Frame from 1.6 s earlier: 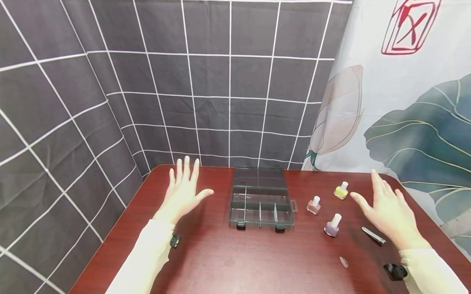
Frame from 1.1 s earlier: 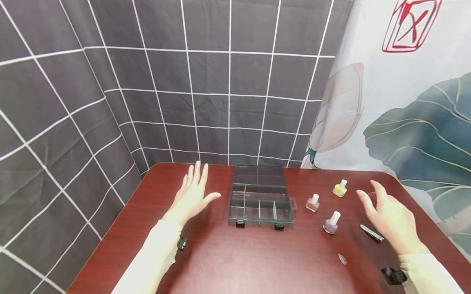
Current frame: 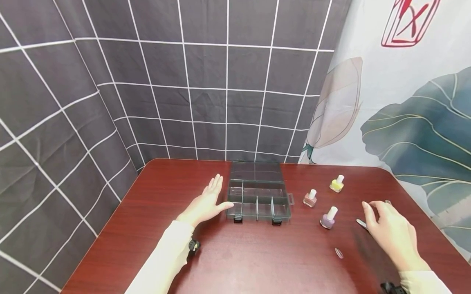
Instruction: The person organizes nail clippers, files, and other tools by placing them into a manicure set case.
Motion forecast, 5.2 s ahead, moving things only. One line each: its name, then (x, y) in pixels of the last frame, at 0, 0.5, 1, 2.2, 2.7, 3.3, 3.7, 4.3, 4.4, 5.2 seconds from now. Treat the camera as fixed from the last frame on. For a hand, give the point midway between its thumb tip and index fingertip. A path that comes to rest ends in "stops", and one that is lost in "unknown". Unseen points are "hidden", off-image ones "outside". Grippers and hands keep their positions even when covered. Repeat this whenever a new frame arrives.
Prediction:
small clear artificial nail tip: (339, 253) (339, 253) (339, 253) (329, 246) (311, 236) (281, 218) (269, 211) (259, 205) (258, 204) (241, 199)
left hand: (229, 191) (233, 194) (238, 197) stops
right hand: (372, 208) (359, 228) (346, 246) (336, 250) (318, 238) (288, 220) (276, 214) (265, 208) (264, 208) (247, 201)

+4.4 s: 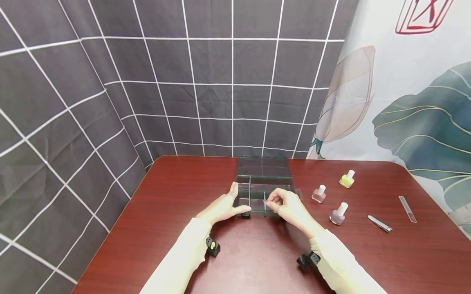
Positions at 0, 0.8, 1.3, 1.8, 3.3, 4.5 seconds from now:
small clear artificial nail tip: (265, 201) (249, 196) (240, 200) hidden hidden hidden
right hand: (271, 204) (254, 198) (245, 202) (248, 200) (286, 215) (334, 228)

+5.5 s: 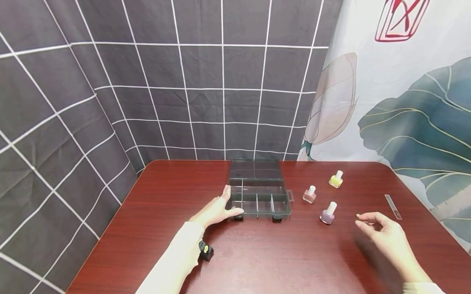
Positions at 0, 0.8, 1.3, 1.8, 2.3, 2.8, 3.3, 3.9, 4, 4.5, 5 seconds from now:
silver nail clipper: (367, 221) (367, 221) (367, 221) (366, 221) (365, 220) (365, 220) (367, 221) (359, 224) (356, 225) (340, 227) (327, 225)
right hand: (362, 220) (379, 219) (378, 218) (374, 220) (373, 223) (373, 222) (376, 223) (366, 227) (364, 228) (347, 231) (333, 229)

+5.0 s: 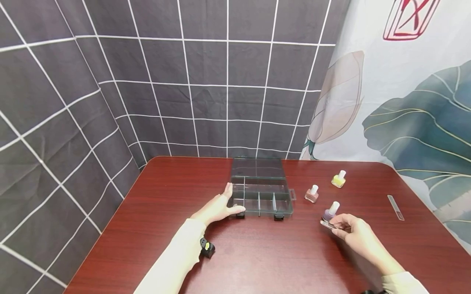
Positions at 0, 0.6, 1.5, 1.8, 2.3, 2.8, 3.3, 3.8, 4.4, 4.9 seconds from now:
silver nail clipper: (330, 225) (319, 221) (301, 213) (295, 210) (286, 206) (277, 203) (270, 202) (264, 202) (257, 201) (251, 199)
right hand: (335, 229) (324, 224) (305, 216) (299, 213) (290, 209) (280, 206) (273, 205) (267, 205) (260, 203) (256, 202)

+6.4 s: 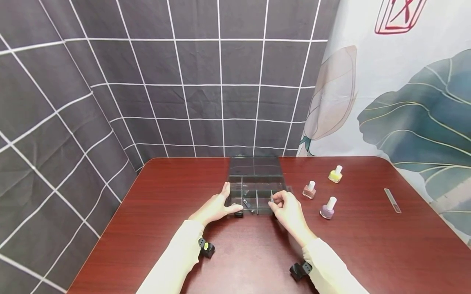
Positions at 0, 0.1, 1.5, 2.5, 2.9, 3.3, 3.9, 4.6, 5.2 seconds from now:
purple nail polish bottle: (328, 209) (328, 209) (328, 209) (328, 209) (328, 207) (325, 204) (323, 202) (312, 193) (298, 186)
right hand: (275, 202) (276, 202) (315, 211) (336, 213) (332, 214) (329, 212) (325, 209) (314, 201) (300, 192)

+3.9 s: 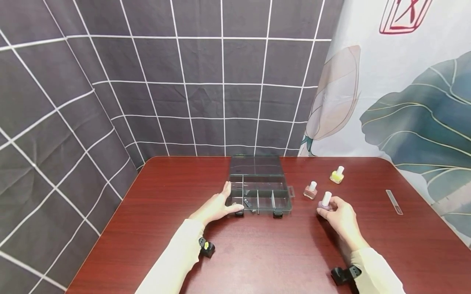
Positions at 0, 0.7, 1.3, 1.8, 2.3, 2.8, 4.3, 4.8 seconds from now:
purple nail polish bottle: (325, 203) (314, 194) (299, 186) (281, 181) (267, 178) (258, 181) (257, 192) (257, 192)
right hand: (326, 209) (315, 201) (301, 192) (284, 187) (272, 183) (266, 185) (271, 185) (281, 187)

